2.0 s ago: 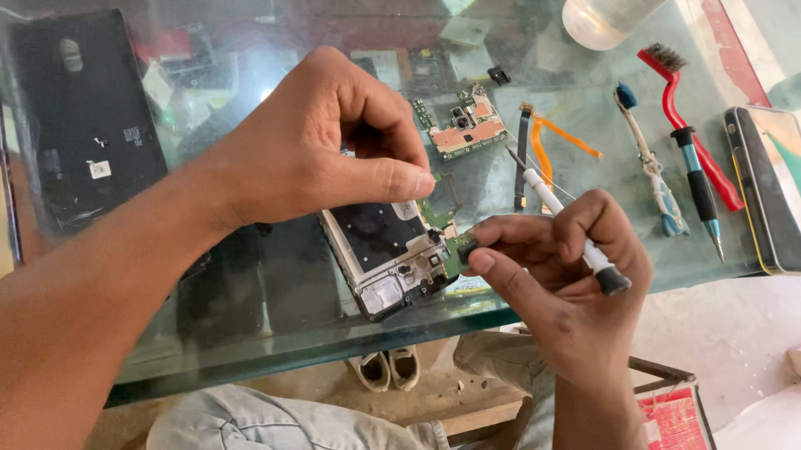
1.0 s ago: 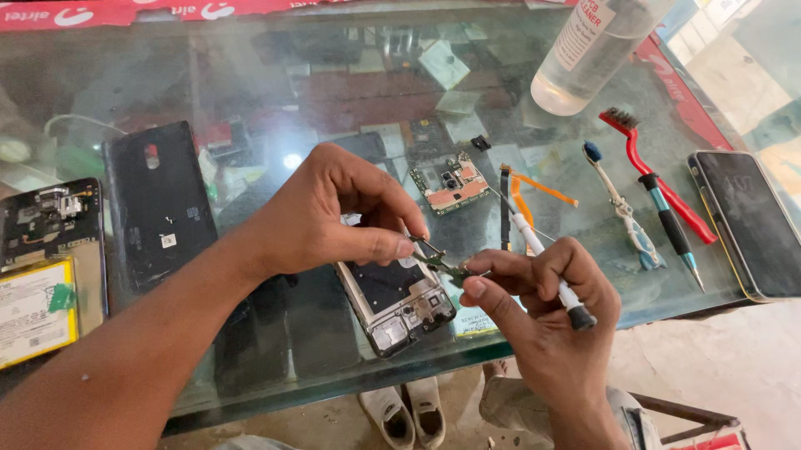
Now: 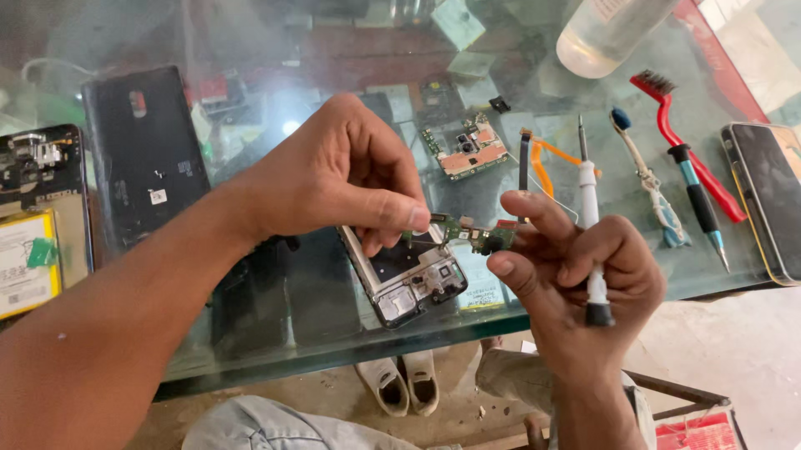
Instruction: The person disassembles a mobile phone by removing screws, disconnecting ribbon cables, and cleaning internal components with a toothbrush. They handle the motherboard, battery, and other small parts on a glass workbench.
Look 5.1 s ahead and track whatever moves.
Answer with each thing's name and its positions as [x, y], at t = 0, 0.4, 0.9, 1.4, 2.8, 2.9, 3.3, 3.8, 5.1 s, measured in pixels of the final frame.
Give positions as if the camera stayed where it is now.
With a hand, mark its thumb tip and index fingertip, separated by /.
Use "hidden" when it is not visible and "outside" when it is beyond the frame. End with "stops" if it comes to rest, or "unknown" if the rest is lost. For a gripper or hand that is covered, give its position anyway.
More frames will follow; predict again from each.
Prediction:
small green charging circuit board: [468, 234] [465, 234] [460, 238] [456, 235] [456, 221] [456, 222] [457, 221] stops
white screwdriver with black cap: [589, 215] [587, 214] [575, 216] [577, 216] [511, 313] [511, 313] [522, 307] [531, 323] [529, 318]
left hand: [418, 222]/[414, 226] [413, 224]/[415, 232] [426, 231]/[429, 239] [432, 227]/[418, 238] [433, 219]/[412, 231] stops
right hand: [500, 252]/[563, 272] [503, 244]/[564, 269] [497, 244]/[558, 260] [518, 243]/[555, 256] [488, 279]/[515, 293] [490, 277]/[519, 291] [498, 278]/[529, 289] [509, 298]/[539, 299] [505, 291]/[539, 299]

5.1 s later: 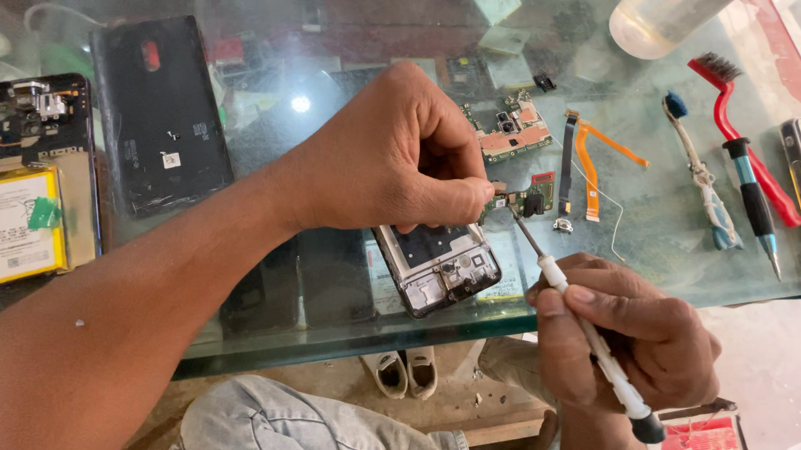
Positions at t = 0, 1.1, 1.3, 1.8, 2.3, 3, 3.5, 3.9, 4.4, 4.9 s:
small green charging circuit board: [514, 199] [512, 200] [511, 201] [514, 197] [513, 197] [514, 203] [516, 201] [517, 198] [518, 198] [529, 212]
white screwdriver with black cap: [581, 318] [565, 316] [566, 316] [563, 317] [574, 321] [611, 293] [644, 280] [613, 318] [666, 296] [631, 259]
left hand: [485, 199]/[461, 212] [487, 192]/[467, 210] [487, 192]/[465, 210] [489, 190]/[468, 208] [490, 184]/[468, 206] [485, 193]/[464, 207] [485, 194]/[466, 208] [486, 192]/[468, 206] [488, 189]/[472, 204] [495, 214]/[491, 217]
right hand: [554, 286]/[594, 297] [544, 280]/[572, 298] [541, 275]/[574, 290] [545, 275]/[571, 289] [547, 289]/[582, 298] [606, 271]/[638, 286] [643, 286]/[677, 289] [609, 308]/[636, 326] [726, 316]/[682, 265] [569, 227]/[617, 239]

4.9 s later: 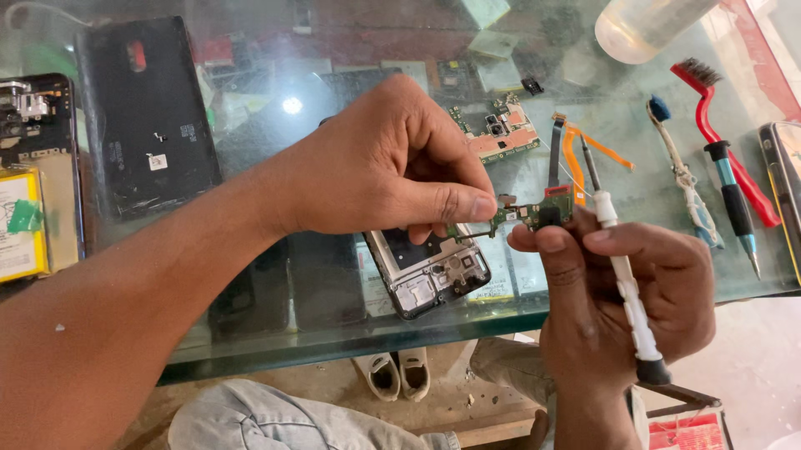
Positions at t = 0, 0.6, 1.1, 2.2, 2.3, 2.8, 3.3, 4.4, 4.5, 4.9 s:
small green charging circuit board: [521, 214] [530, 212] [507, 217] [444, 276] [444, 276] [530, 234] [515, 230] [530, 257] stops
white screwdriver with black cap: [619, 260] [639, 271] [640, 274] [581, 278] [581, 278] [640, 265] [650, 269] [692, 321] [747, 369] [645, 195]
stripped phone frame: [422, 257] [422, 257] [422, 257] [422, 257] [422, 257] [422, 257] [422, 257] [403, 214] stops
left hand: [488, 215]/[483, 219] [475, 208]/[495, 191] [468, 203]/[493, 196] [460, 237]/[492, 234] [460, 237]/[492, 235] [475, 237]/[475, 220] [461, 243]/[449, 227] [398, 89]/[393, 89] stops
right hand: [559, 228]/[606, 240] [582, 235]/[634, 253] [574, 234]/[631, 246] [509, 253]/[562, 255] [508, 251]/[561, 255] [559, 244]/[627, 240] [550, 261]/[631, 263] [636, 310]/[675, 290] [713, 339]/[715, 312] [629, 230]/[679, 264]

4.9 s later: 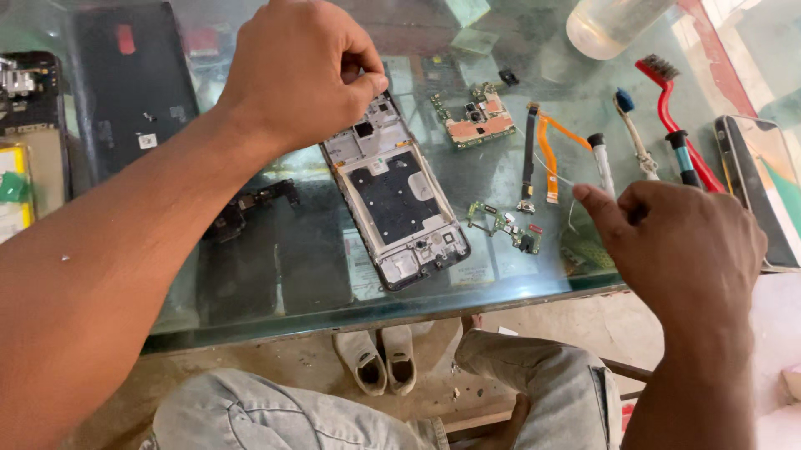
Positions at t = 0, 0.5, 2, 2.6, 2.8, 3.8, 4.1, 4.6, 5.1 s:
white screwdriver with black cap: [605, 174] [579, 179] stops
stripped phone frame: [388, 188] [385, 189] [361, 179] [360, 180] [381, 187] [381, 197] [385, 198] [390, 203] [400, 200]
translucent plastic film: hidden hidden hidden hidden hidden [379, 221] [373, 234] [383, 228] [396, 226]
left hand: [374, 78]/[371, 75] [370, 81]/[363, 76] [370, 93]/[360, 91] [369, 96]/[358, 92] [369, 72]/[357, 70] [345, 240]/[356, 240] [348, 232]/[361, 236] [366, 220]/[365, 222] [374, 247]/[392, 216]
right hand: [591, 206]/[636, 235] [481, 269]/[489, 237] [362, 227]/[380, 225] [367, 223]/[384, 222] [424, 260]/[431, 255] [430, 294]/[416, 255] stops

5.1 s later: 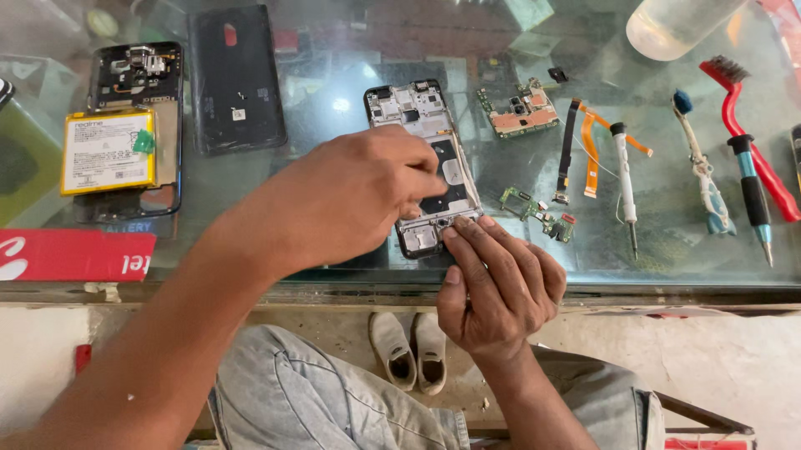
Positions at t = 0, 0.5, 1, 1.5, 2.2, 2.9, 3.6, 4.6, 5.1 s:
stripped phone frame: [441, 169] [436, 169] [431, 176] [421, 153] [436, 167] [432, 169] [441, 188] [432, 184] [429, 179]
translucent plastic film: [436, 195] [431, 199] [438, 195] [452, 193] [434, 183] [453, 169] [450, 178] [382, 89] [307, 324]
left hand: [414, 210]/[433, 186] [415, 190]/[417, 187] [428, 188]/[430, 167] [431, 186]/[428, 186] [425, 187]/[425, 164] [406, 165]/[414, 157] [427, 170]/[428, 153] [353, 103]/[347, 98] [302, 335]/[295, 295]
right hand: [462, 260]/[451, 230] [464, 262]/[450, 232] [462, 263]/[449, 234] [460, 263]/[449, 236] [459, 266]/[450, 213] [443, 257]/[447, 216] [446, 266]/[446, 219] [445, 266]/[443, 221] [447, 261]/[452, 242]

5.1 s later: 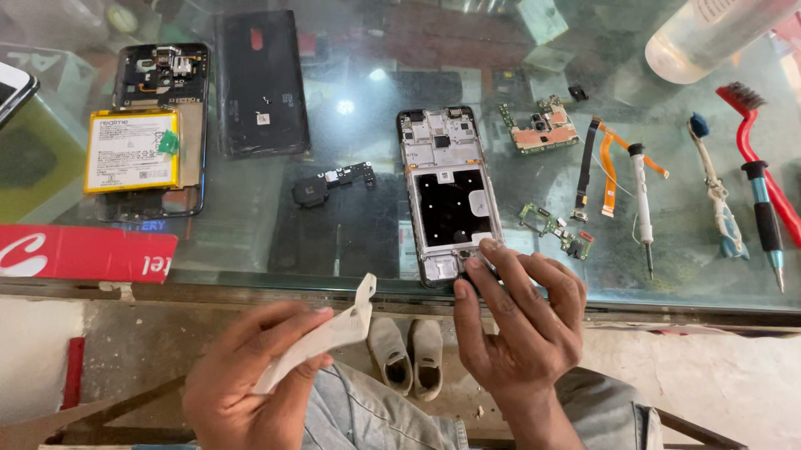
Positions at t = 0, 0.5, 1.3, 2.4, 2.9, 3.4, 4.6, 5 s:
white screwdriver with black cap: [642, 206] [642, 206] [642, 206] [642, 206] [642, 206] [642, 206] [680, 209] hidden
translucent plastic film: [325, 336] [427, 337] [380, 379] [420, 416] [425, 419] [255, 333] hidden hidden
left hand: [320, 347]/[316, 308] [403, 366]/[398, 333] [393, 398]/[387, 362] [407, 441]/[410, 399] [411, 427]/[411, 402] [214, 378]/[192, 344] [448, 143]/[451, 120] [450, 144]/[451, 123]
right hand: [467, 278]/[474, 261] [483, 377]/[492, 320] [414, 424]/[410, 401] [418, 413]/[436, 405] [434, 424]/[434, 415] [450, 394]/[451, 381] [685, 228]/[687, 237] [742, 256]/[715, 262]

